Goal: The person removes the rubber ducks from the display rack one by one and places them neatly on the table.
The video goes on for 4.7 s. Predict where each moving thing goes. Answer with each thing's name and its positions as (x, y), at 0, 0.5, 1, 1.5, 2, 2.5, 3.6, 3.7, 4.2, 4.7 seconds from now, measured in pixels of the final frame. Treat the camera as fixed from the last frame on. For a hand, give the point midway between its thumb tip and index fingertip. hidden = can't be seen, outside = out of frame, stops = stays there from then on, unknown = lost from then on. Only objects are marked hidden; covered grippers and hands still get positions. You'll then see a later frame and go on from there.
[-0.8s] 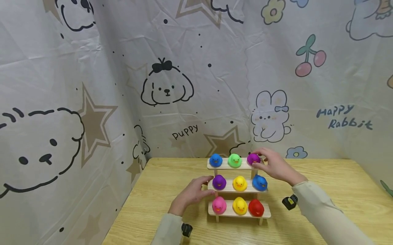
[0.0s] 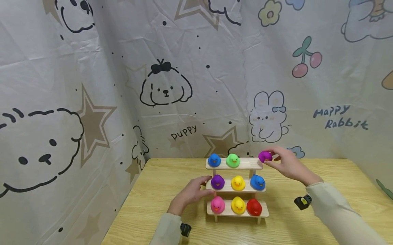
magenta rubber duck: (265, 157) (275, 160) (277, 170) (277, 176) (277, 181) (277, 182) (274, 182) stops
right hand: (261, 157) (270, 160) (272, 170) (272, 176) (273, 180) (273, 182) (270, 182) (270, 182) (271, 181) (272, 174)

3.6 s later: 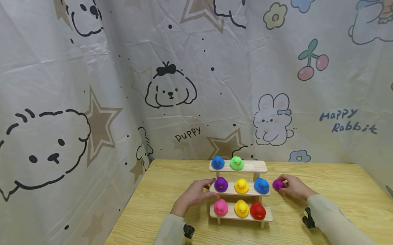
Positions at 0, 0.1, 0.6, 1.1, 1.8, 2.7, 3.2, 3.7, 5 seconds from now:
blue rubber duck: (262, 186) (262, 186) (262, 186) (262, 186) (262, 186) (262, 186) (263, 186) (270, 183) (288, 182)
right hand: (275, 185) (275, 185) (276, 184) (277, 177) (259, 183) (256, 185) (258, 186) (265, 183) (283, 182)

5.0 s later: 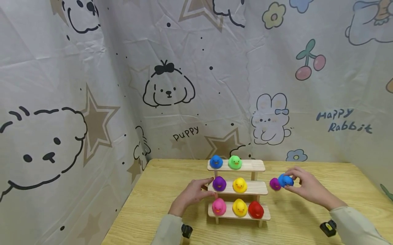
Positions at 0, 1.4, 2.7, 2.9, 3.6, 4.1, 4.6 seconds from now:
blue rubber duck: (286, 181) (293, 186) stops
right hand: (281, 181) (288, 186) (289, 184) (289, 184) (290, 183) (289, 184) (282, 190)

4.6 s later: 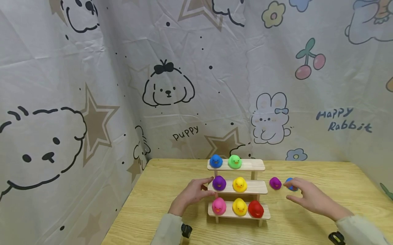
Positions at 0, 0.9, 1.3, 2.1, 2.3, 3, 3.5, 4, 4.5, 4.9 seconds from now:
red rubber duck: (255, 209) (255, 209) (255, 209) (256, 209) (256, 210) (264, 208) (277, 204) (290, 196) (302, 192) (307, 191)
right hand: (282, 190) (259, 206) (255, 207) (252, 209) (252, 208) (260, 206) (272, 203) (286, 193) (298, 188) (303, 188)

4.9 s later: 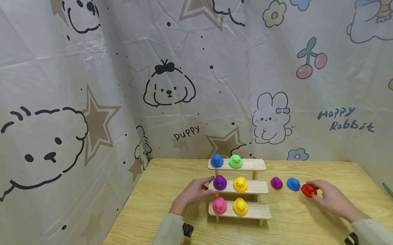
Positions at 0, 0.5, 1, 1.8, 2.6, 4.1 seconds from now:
right hand: (305, 188) (308, 187) (307, 184) (306, 183) (306, 182) (274, 171)

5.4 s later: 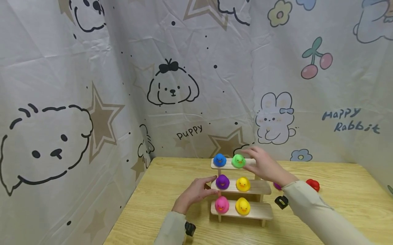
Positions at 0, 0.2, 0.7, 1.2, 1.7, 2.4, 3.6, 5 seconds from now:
green rubber duck: (238, 161) (238, 161) (239, 161) (241, 162) (259, 161) (286, 175) (286, 200) (284, 199)
right hand: (239, 159) (238, 159) (237, 159) (238, 160) (257, 160) (282, 173) (283, 199) (280, 191)

